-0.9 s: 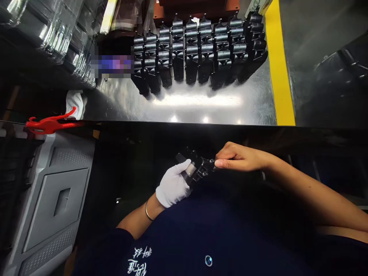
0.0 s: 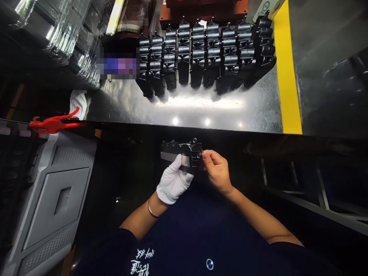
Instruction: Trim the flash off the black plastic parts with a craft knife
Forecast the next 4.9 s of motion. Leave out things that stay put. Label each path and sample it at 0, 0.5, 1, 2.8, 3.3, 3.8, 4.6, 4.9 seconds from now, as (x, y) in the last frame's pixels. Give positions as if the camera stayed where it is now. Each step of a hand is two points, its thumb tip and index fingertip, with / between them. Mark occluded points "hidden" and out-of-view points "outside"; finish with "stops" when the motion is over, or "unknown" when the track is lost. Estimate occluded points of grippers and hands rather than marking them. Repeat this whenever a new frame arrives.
black plastic part with metal strip: (182, 155) (183, 157) (182, 158) (184, 157) (167, 153) (165, 155) (169, 156) (169, 156)
left hand: (180, 158)/(185, 147) (180, 159)/(187, 146) (181, 159)/(189, 148) (188, 159)/(188, 165) (183, 161)/(183, 159) (186, 164)/(180, 153) (185, 158)/(183, 153) (186, 158)/(184, 155)
right hand: (203, 152)/(199, 160) (207, 160)/(201, 162) (208, 160)/(202, 162) (213, 148)/(206, 151) (205, 163)/(205, 175) (203, 160)/(205, 172) (204, 158)/(202, 162) (204, 159)/(202, 163)

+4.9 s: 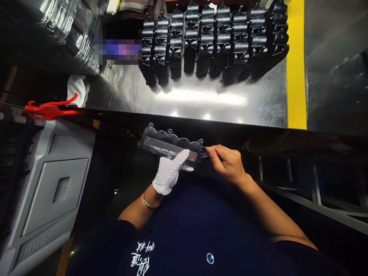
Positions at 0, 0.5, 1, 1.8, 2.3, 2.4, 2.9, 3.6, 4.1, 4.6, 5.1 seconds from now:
black plastic part with metal strip: (172, 147) (175, 146) (176, 146) (190, 118) (183, 111) (181, 111) (175, 119) (174, 125) (172, 116) (169, 119) (173, 138)
craft knife: (208, 148) (230, 157) (209, 154) hidden hidden hidden (226, 79) outside outside (222, 62) (215, 105)
small white wiping cloth: (212, 7) (212, 7) (212, 7) (212, 7) outside outside (186, 117) (191, 91) outside (212, 10) (212, 10)
left hand: (189, 149)/(187, 146) (191, 153)/(190, 155) (194, 153)/(194, 157) (188, 112)/(194, 114) (179, 104)/(188, 107) (177, 106)/(187, 109) (168, 113)/(179, 117) (169, 119)/(178, 125) (170, 113)/(180, 112) (167, 115)/(176, 115) (172, 139)/(178, 131)
right hand: (208, 150)/(205, 155) (208, 158)/(212, 164) (208, 155)/(213, 165) outside outside outside (199, 121)/(178, 113) (197, 97)/(183, 85) outside (211, 52)/(230, 61) (211, 106)/(205, 109)

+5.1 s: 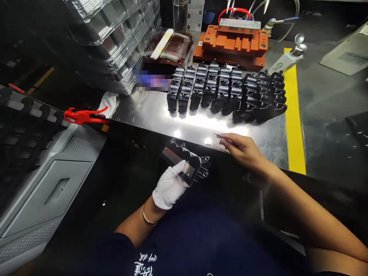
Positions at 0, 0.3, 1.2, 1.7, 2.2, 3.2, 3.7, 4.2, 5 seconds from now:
black plastic part with metal strip: (185, 161) (189, 167) (189, 169) (196, 174) (202, 181) (222, 181) (207, 199) (206, 208) (205, 199)
craft knife: (225, 139) (225, 164) (245, 189) (252, 186) (249, 186) (248, 194) (231, 191) (231, 199) (219, 188)
left hand: (184, 162)/(191, 155) (194, 170)/(197, 171) (200, 176)/(199, 171) (202, 177)/(204, 174) (206, 182)/(211, 182) (209, 177)/(211, 181) (213, 180)/(204, 187) (219, 190)/(208, 194) (211, 178)/(201, 184)
right hand: (223, 140)/(216, 140) (226, 167)/(220, 168) (222, 183)/(225, 191) (224, 204)/(232, 195) (222, 205)/(235, 198) (223, 196)/(221, 174) (221, 188)/(216, 188) (222, 197)/(217, 199) (220, 187)/(221, 198)

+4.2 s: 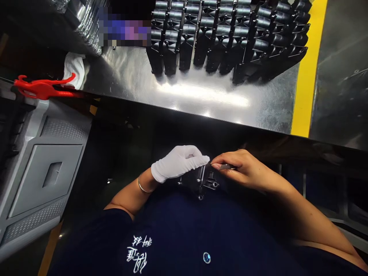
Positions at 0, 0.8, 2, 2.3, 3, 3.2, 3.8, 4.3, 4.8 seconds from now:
black plastic part with metal strip: (198, 178) (197, 169) (200, 172) (201, 170) (200, 159) (200, 159) (200, 160) (194, 155) (194, 156)
craft knife: (225, 166) (213, 157) (216, 167) (217, 165) (220, 158) (218, 159) (218, 164) (236, 153) (231, 157)
left hand: (213, 159)/(200, 164) (203, 147)/(193, 155) (205, 149)/(194, 156) (206, 151)/(196, 157) (202, 135)/(193, 148) (202, 135)/(193, 148) (202, 135)/(193, 148) (195, 130)/(189, 145) (195, 131)/(188, 148)
right hand: (215, 166)/(211, 168) (214, 156)/(214, 167) (220, 167)/(227, 181) (216, 177)/(218, 174) (211, 166)/(217, 160) (211, 165)/(219, 162) (215, 169)/(222, 174) (217, 146)/(220, 154) (213, 152)/(224, 165)

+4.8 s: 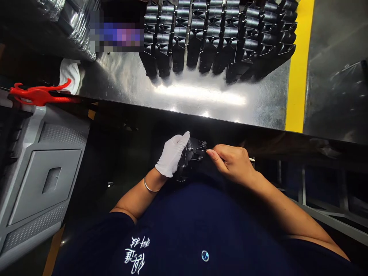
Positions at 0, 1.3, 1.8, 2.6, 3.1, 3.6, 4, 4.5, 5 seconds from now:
black plastic part with metal strip: (190, 156) (199, 152) (334, 63) (310, 27) stops
black plastic part with metal strip: hidden outside outside outside (338, 106) (211, 127) (205, 135) (201, 145) (197, 135)
craft knife: (227, 155) (233, 156) (329, 117) outside outside (247, 166) (229, 145) (228, 158) (228, 146)
left hand: (191, 131)/(185, 147) (193, 130)/(187, 142) (229, 91)/(219, 92) (212, 101)/(212, 99) (227, 98)/(222, 102) (201, 117)/(225, 126) (197, 126)/(211, 130) (207, 118)/(201, 129) (190, 121)/(213, 130)
right hand: (209, 151)/(221, 164) (207, 167)/(226, 168) (309, 87)/(304, 84) outside outside (230, 152)/(225, 142) (213, 139)/(219, 152) (211, 151)/(218, 163) (208, 140)/(213, 152)

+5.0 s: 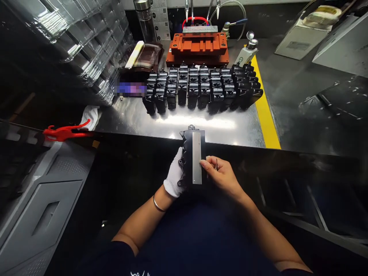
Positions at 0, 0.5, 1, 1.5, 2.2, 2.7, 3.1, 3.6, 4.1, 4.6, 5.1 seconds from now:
black plastic part with metal strip: (193, 158) (199, 157) (200, 159) (199, 159) (199, 158) (198, 158) (199, 158) (198, 158) (200, 157) (200, 157) (199, 172)
craft knife: (217, 165) (227, 137) (237, 139) (237, 137) (242, 145) (240, 147) (240, 149) (240, 149) (238, 156) (240, 153) (230, 148)
left hand: (184, 146)/(204, 152) (202, 152)/(200, 149) (203, 154)/(199, 148) (202, 153)/(200, 149) (200, 152)/(198, 147) (200, 152)/(199, 147) (201, 151)/(200, 147) (200, 151)/(199, 147) (201, 151)/(200, 148) (200, 152)/(198, 147) (196, 171)/(202, 163)
right hand: (199, 161)/(207, 172) (225, 135)/(225, 145) (215, 132)/(220, 140) (214, 130)/(218, 137) (215, 144)/(223, 149) (215, 144)/(221, 149) (216, 143)/(221, 149) (217, 144)/(220, 150) (216, 148)/(217, 155) (218, 145)/(221, 152) (216, 149)/(215, 149)

